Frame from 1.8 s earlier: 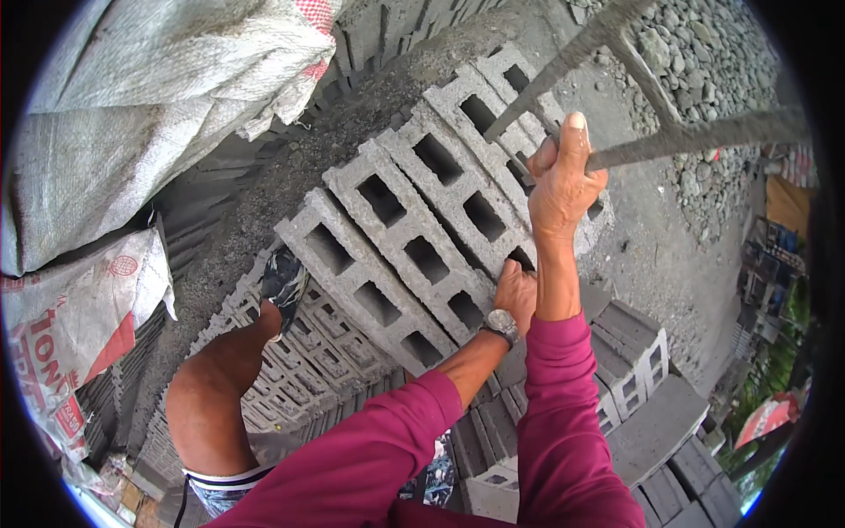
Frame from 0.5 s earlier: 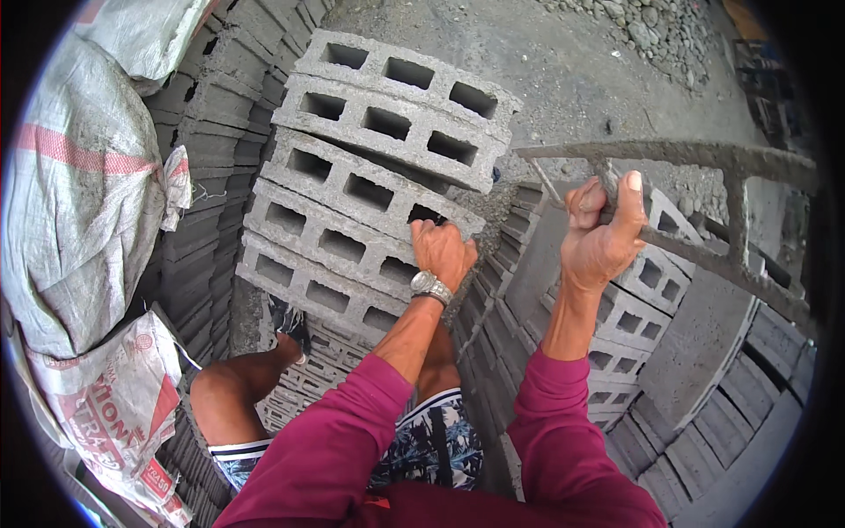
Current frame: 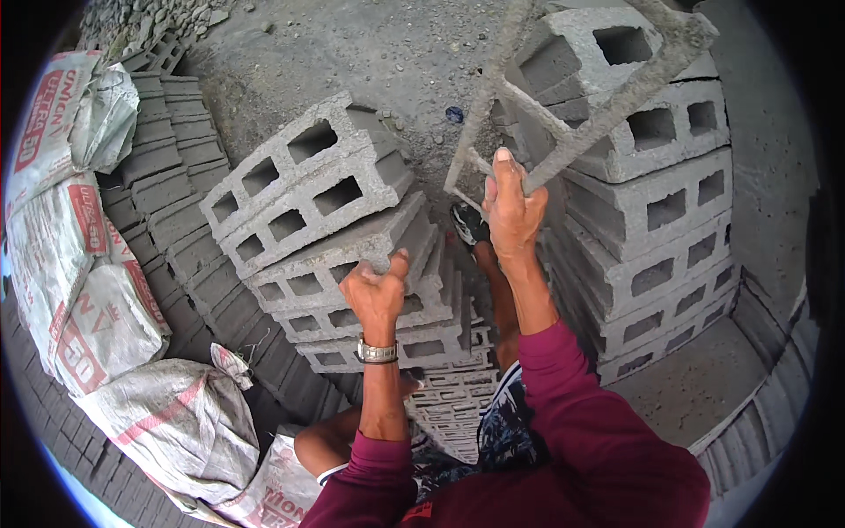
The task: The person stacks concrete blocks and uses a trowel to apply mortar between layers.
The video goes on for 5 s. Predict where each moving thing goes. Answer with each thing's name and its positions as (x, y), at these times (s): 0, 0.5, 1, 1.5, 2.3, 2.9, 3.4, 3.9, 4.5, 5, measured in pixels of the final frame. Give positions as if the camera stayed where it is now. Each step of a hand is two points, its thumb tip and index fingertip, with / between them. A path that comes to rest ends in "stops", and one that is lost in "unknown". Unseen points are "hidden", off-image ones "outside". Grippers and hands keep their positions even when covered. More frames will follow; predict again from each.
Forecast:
ladder-shaped metal frame: (561, 99) (474, 117) (454, 110) outside outside (500, 34) (460, 47) (470, 37) (467, 65) (448, 22)
hollow concrete block: (291, 223) (291, 223) (291, 223) (286, 224) (298, 225) (285, 240) (291, 235) stops
left hand: (400, 255)/(378, 289) (391, 273)/(366, 307) (400, 266)/(376, 298) (386, 180)/(362, 195) (403, 185)/(383, 201) (360, 215)/(327, 252) (383, 198)/(358, 221) (354, 122)/(330, 146) (362, 135)/(336, 163) (328, 150)/(301, 185)
right hand: (500, 155)/(490, 184) (456, 166)/(452, 188) (456, 163)/(457, 190) (385, 83)/(418, 134) (336, 93)/(362, 131) (453, 74)/(440, 98) (445, 84)/(443, 111) (458, 74)/(449, 109) (462, 113)/(454, 143) (452, 7)/(431, 40)

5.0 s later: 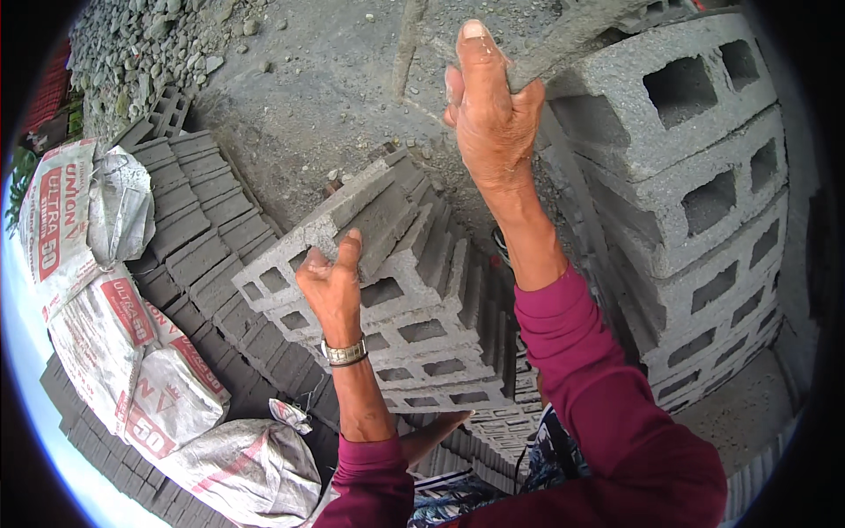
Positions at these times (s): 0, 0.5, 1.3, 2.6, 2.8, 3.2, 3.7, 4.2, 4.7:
ladder-shaped metal frame: (462, 40) (439, 81) (515, 204) (183, 480) stops
hollow concrete block: (422, 400) (422, 400) (422, 400) (422, 400) (422, 400) (422, 400) (422, 400) (422, 400) (434, 376)
left hand: (353, 232)/(332, 274) (383, 213)/(366, 243) (326, 459)/(326, 455) (391, 456)/(392, 456) (328, 449)/(337, 448) (281, 454)/(287, 439) (287, 452)/(292, 438) (338, 425)/(336, 412) (386, 378)/(383, 374)
right hand: (459, 52)/(443, 95) (463, 166)/(471, 190) (571, 394)/(608, 367) (722, 381)/(731, 362) (693, 389)/(701, 371) (680, 370)/(681, 363) (615, 394)/(623, 366) (463, 428)/(485, 409) (438, 385)/(469, 379)

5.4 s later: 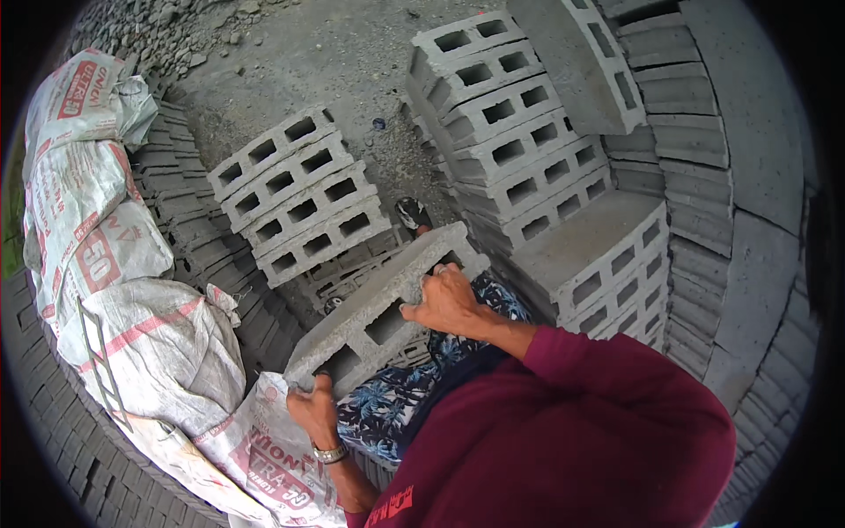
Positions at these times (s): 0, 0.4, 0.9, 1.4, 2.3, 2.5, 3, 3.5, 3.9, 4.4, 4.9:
hollow concrete block: (385, 317) (538, 248) (603, 215) (605, 222) (614, 217) stops
hollow concrete block: (588, 53) (588, 53) (588, 53) (588, 53) (573, 41) (571, 37) (554, 117) (550, 136) (549, 158) (572, 186) (586, 182)
left hand: (322, 375)/(318, 387) (434, 302)/(412, 330) (552, 258)/(533, 272) (551, 266)/(528, 290) (322, 293)/(321, 292) (337, 289)/(338, 289) (420, 170)/(406, 173) (505, 161)/(489, 172) (505, 191)/(499, 204) (533, 211)/(524, 239) (545, 204)/(532, 240)
right hand: (410, 307)/(433, 293) (557, 254)/(578, 247) (613, 213)/(625, 210) (617, 212)/(629, 203) (554, 9)/(567, 2) (549, 12)/(563, 6) (534, 141)/(534, 123) (588, 131)/(606, 125) (584, 153)/(600, 156) (597, 169)/(613, 169) (606, 164)/(621, 164)

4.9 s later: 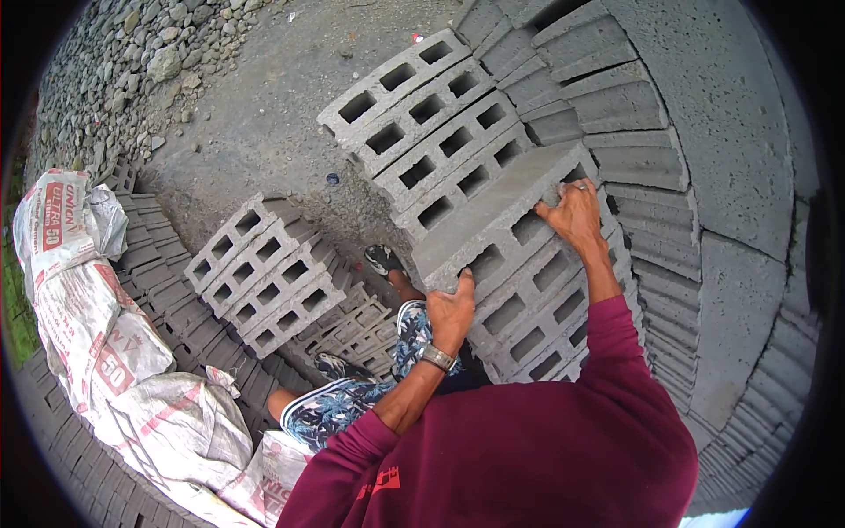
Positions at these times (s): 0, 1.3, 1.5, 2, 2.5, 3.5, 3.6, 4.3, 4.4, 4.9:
hollow concrete block: (288, 319) (288, 319) (288, 319) (288, 319) (288, 319) (303, 321) (304, 321) (286, 332) (286, 292) (460, 67)
hollow concrete block: (526, 224) (514, 226) (505, 225) (509, 223) (523, 223) (533, 223) stops
left hand: (469, 271)/(464, 305) (410, 297)/(426, 286) (419, 296)/(434, 284) (414, 291)/(417, 283) (263, 325)/(271, 320) (276, 341)/(275, 345) (276, 342)/(276, 347) (230, 389)/(227, 405) (215, 352)/(209, 374) (369, 16)/(342, 20)
right hand: (541, 205)/(562, 197) (538, 207)/(559, 198) (536, 206)/(556, 198) (534, 203)/(553, 195) (541, 202)/(562, 192) (306, 318)/(331, 311) (308, 318)/(331, 312) (310, 326)/(338, 318) (311, 287)/(345, 279) (493, 86)/(504, 114)

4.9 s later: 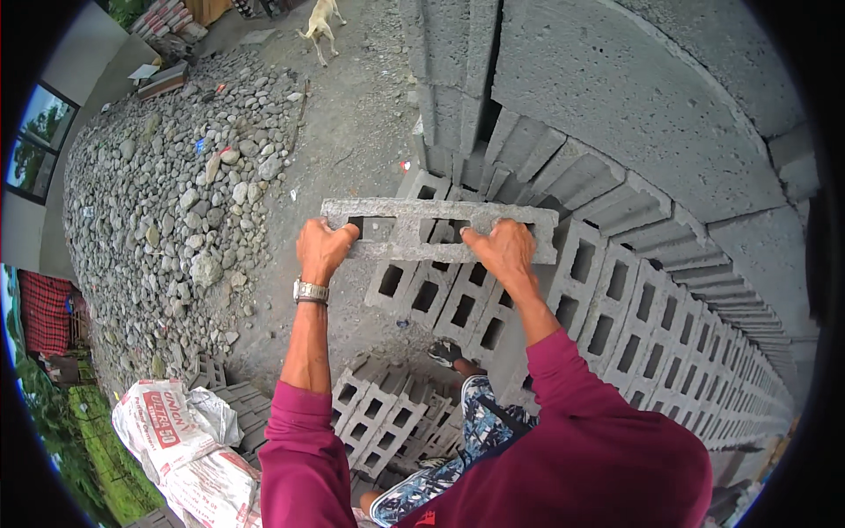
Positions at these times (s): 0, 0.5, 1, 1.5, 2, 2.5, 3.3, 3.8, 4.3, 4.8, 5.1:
hollow concrete block: (438, 231) (474, 194) (468, 178) (475, 187) (475, 187) (475, 187) (475, 187) (475, 187) (475, 187) (475, 187) (478, 180)
hollow concrete block: (387, 438) (387, 438) (387, 438) (387, 438) (402, 437) (415, 455) (436, 251) (444, 232) (451, 223) (455, 234) (451, 236)
left hand: (348, 232)/(331, 243) (405, 166)/(389, 169) (323, 354)/(324, 350) (366, 474)/(361, 481) (387, 467)/(388, 476) (398, 501)/(398, 510) (351, 234)/(334, 241) (376, 200)/(362, 202) (335, 413)/(337, 411) (321, 469)/(325, 465) (314, 458)/(317, 455)
right hand: (470, 233)/(493, 246) (494, 200)/(512, 218) (496, 186)/(529, 197) (399, 423)/(409, 408) (401, 435)/(415, 420) (425, 442)/(438, 428) (458, 256)/(485, 273) (458, 246)/(490, 268) (495, 279)/(504, 257) (501, 290)/(509, 261) (515, 232)/(531, 209)

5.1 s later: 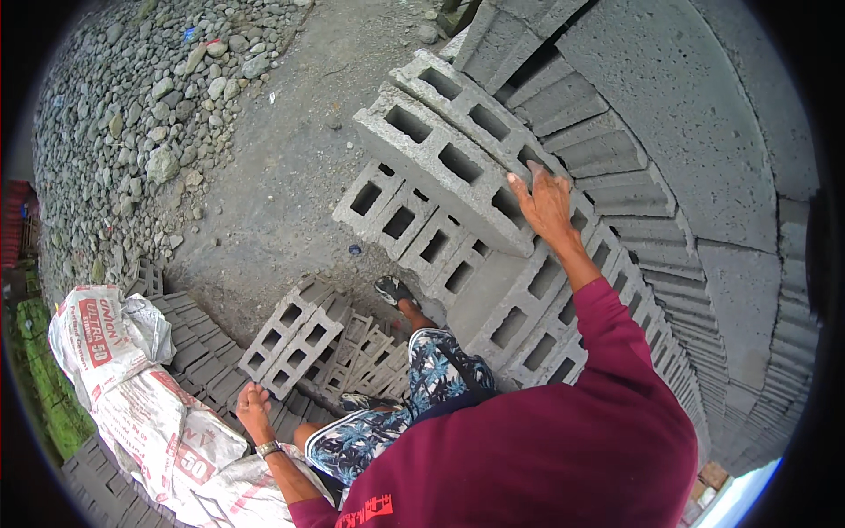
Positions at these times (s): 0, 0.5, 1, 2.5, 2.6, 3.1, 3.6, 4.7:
hollow concrete block: (297, 358) (297, 358) (297, 358) (341, 318) (354, 280) (413, 203) (425, 211) (423, 208)
left hand: (250, 385)/(252, 382) (266, 445)/(269, 442) (280, 393)/(269, 402) (252, 335)/(239, 351) (255, 281)/(234, 294) (341, 160)/(325, 163) (350, 160)/(339, 159) (260, 373)/(255, 380)
right hand: (515, 180)/(533, 165) (519, 176)/(527, 167) (315, 357)/(325, 344) (368, 315)/(406, 316) (381, 290)/(420, 299) (419, 249)/(456, 257) (457, 276)/(470, 261) (293, 337)/(304, 323)

